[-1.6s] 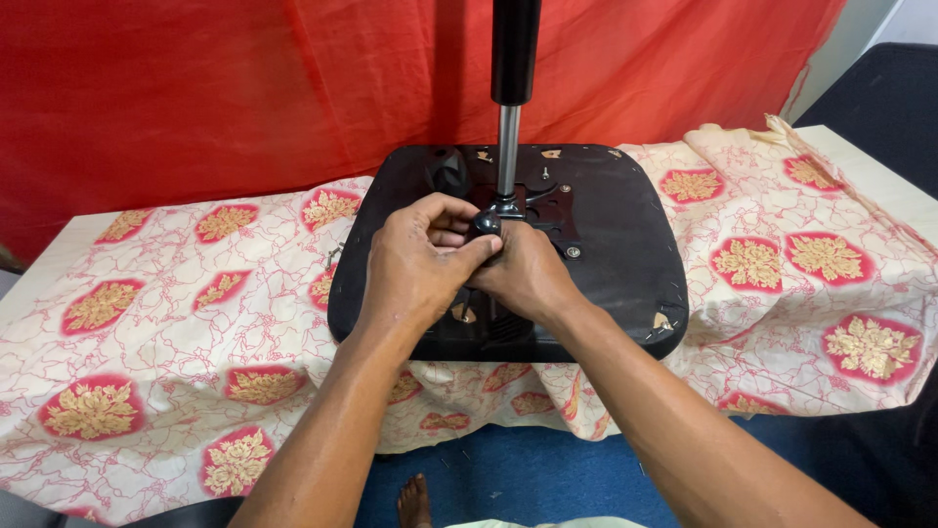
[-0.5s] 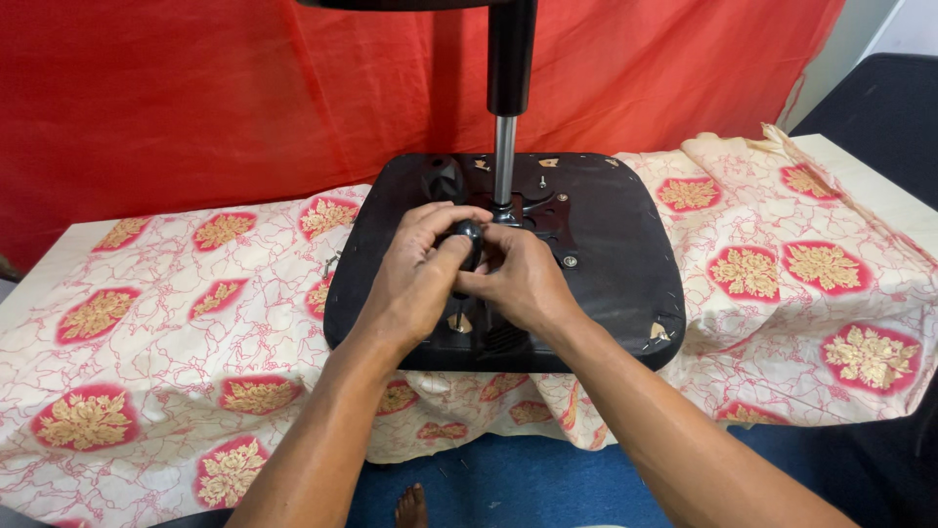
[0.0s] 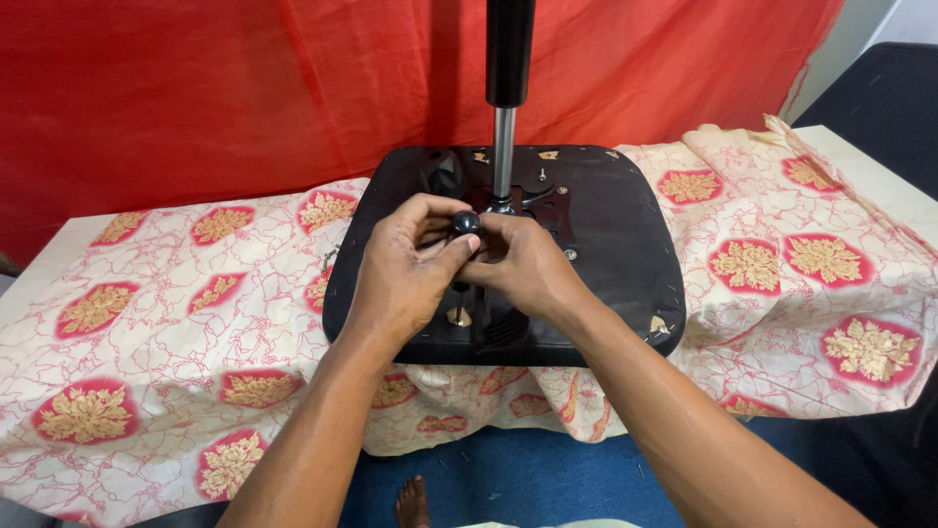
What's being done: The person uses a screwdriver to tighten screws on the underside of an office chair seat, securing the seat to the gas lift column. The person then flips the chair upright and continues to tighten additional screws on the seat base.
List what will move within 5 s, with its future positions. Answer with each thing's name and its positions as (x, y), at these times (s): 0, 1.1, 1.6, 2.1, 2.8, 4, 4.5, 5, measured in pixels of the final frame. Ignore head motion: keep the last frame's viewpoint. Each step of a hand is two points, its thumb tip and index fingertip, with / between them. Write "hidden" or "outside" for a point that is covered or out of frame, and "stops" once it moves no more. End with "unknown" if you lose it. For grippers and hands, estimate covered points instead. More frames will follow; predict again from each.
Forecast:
black-handled screwdriver: (463, 252) (462, 252) (477, 249) (467, 252) (463, 251) (444, 255) (440, 252) (484, 264)
left hand: (473, 240)/(470, 215) (481, 236)/(464, 203) (498, 244)/(490, 211) (465, 238)/(475, 215) (471, 238)/(466, 207) (462, 246)/(455, 220) (464, 248)/(448, 210) (479, 254)/(498, 224)
right hand: (456, 265)/(453, 243) (443, 268)/(436, 243) (461, 262)/(469, 235) (452, 262)/(464, 249) (452, 261)/(462, 246) (442, 274)/(445, 254) (448, 279)/(441, 253) (456, 293)/(454, 260)

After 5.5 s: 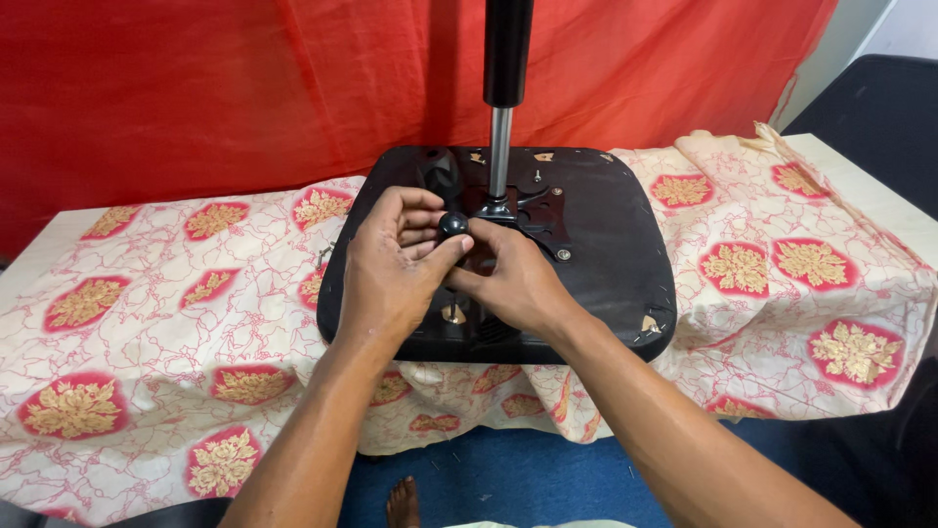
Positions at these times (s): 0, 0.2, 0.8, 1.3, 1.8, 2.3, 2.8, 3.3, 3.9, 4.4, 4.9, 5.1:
black-handled screwdriver: (453, 252) (454, 250) (456, 238) (463, 233) (444, 227) (461, 227) (452, 218) (459, 215) (462, 223) (469, 225) (453, 222) (453, 222)
left hand: (466, 239)/(446, 209) (455, 236)/(455, 208) (459, 218)/(455, 192) (483, 217)/(483, 195) (442, 209)/(464, 187) (471, 217)/(462, 191) (443, 200)/(452, 183) (468, 211)/(460, 190) (459, 201)/(462, 180) (478, 215)/(478, 184) (461, 206)/(459, 187) (462, 212)/(461, 185)
right hand: (449, 272)/(456, 258) (449, 271)/(448, 245) (454, 250)/(455, 231) (456, 245)/(464, 230) (437, 252)/(432, 229) (445, 240)/(453, 215) (441, 243)/(439, 236) (450, 245)/(441, 231) (457, 249)/(453, 233) (453, 245)/(451, 214) (451, 245)/(458, 227) (442, 248)/(444, 225)

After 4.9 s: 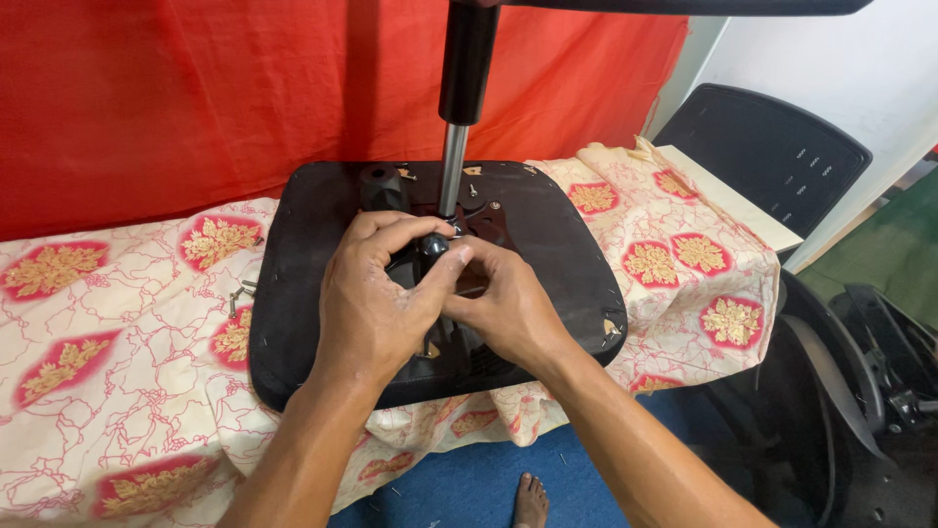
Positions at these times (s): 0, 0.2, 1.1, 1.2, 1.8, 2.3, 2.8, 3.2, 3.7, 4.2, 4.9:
black-handled screwdriver: (432, 264) (432, 265) (443, 264) (448, 269) (438, 262) (448, 264) (426, 260) (443, 266) (458, 266) (429, 263) (450, 267)
left hand: (451, 250)/(444, 228) (446, 254)/(439, 224) (441, 254)/(455, 217) (439, 256)/(463, 219) (435, 246)/(440, 220) (451, 247)/(464, 218) (445, 246)/(436, 212) (460, 259)/(452, 222) (452, 247)/(470, 218) (435, 242)/(430, 206) (446, 254)/(469, 224)
right hand: (427, 288)/(428, 266) (423, 295)/(417, 266) (429, 296)/(427, 276) (428, 296)/(437, 280) (421, 285)/(435, 269) (426, 280)/(421, 254) (423, 284)/(413, 255) (428, 290)/(441, 268) (439, 275)/(441, 251) (426, 278)/(426, 254) (430, 277)/(430, 254)

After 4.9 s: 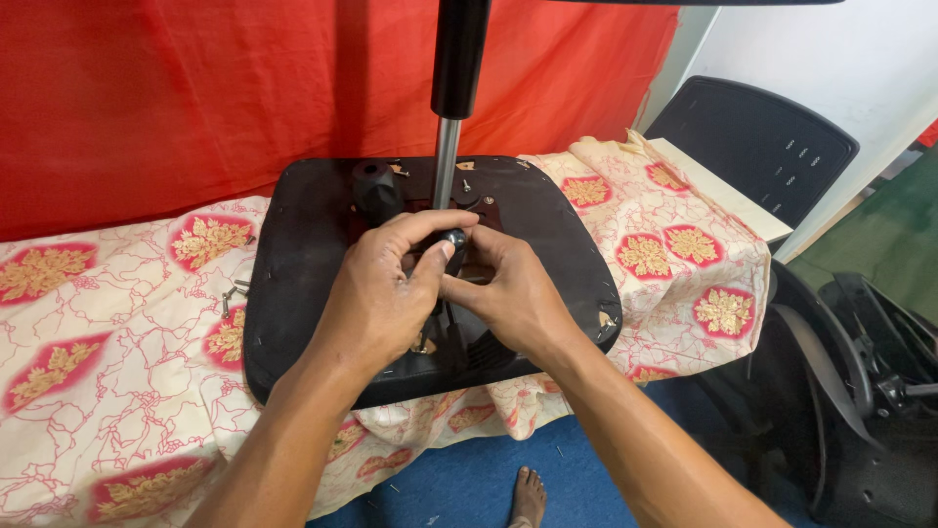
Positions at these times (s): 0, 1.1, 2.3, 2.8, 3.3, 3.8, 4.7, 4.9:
left hand: (447, 250)/(470, 218) (463, 266)/(452, 233) (457, 262)/(461, 241) (453, 254)/(439, 224) (460, 271)/(461, 237) (484, 268)/(473, 232) (465, 260)/(458, 221) (457, 253)/(454, 223)
right hand: (430, 274)/(430, 250) (431, 289)/(434, 251) (430, 286)/(435, 255) (432, 291)/(420, 270) (436, 298)/(436, 288) (426, 281)/(432, 246) (437, 284)/(417, 247) (434, 273)/(427, 247)

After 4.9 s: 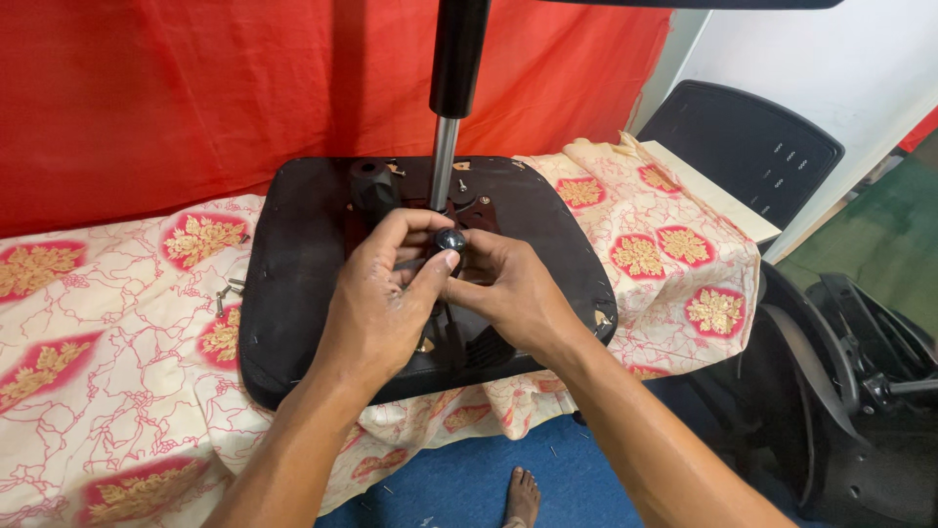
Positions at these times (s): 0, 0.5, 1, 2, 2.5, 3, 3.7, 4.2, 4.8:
black-handled screwdriver: (446, 264) (426, 261) (434, 261) stops
left hand: (455, 256)/(453, 226) (442, 254)/(438, 226) (446, 247)/(447, 230) (438, 254)/(440, 215) (448, 258)/(443, 220) (453, 253)/(449, 235) (454, 249)/(436, 217) (444, 246)/(455, 213) (447, 250)/(447, 227)
right hand: (432, 276)/(425, 250) (420, 282)/(406, 248) (422, 276)/(427, 253) (423, 279)/(409, 243) (431, 282)/(425, 245) (429, 276)/(436, 250) (429, 274)/(429, 244) (429, 273)/(433, 246) (426, 277)/(424, 257)

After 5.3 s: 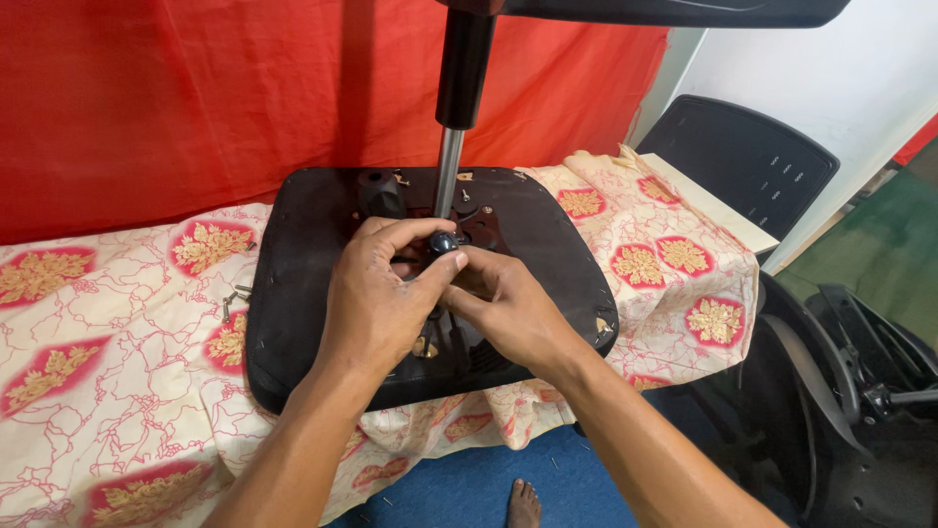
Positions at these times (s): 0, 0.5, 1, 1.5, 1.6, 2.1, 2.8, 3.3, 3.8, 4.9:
black-handled screwdriver: (438, 263) (449, 262) (444, 267) (446, 266) (448, 266) (453, 264) (449, 264) (444, 263) (448, 264) (469, 271)
left hand: (459, 257)/(450, 224) (467, 262)/(446, 232) (474, 262)/(471, 239) (467, 254)/(447, 229) (467, 255)/(451, 234) (478, 255)/(459, 229) (474, 255)/(457, 229) (470, 253)/(459, 222) (471, 255)/(458, 227) (481, 268)/(476, 240)
right hand: (435, 284)/(422, 273) (440, 285)/(441, 267) (438, 287)/(435, 259) (449, 278)/(436, 257) (451, 279)/(437, 258) (452, 268)/(441, 252) (448, 273)/(452, 267) (447, 283)/(439, 272) (442, 283)/(434, 258) (443, 289)/(444, 260)

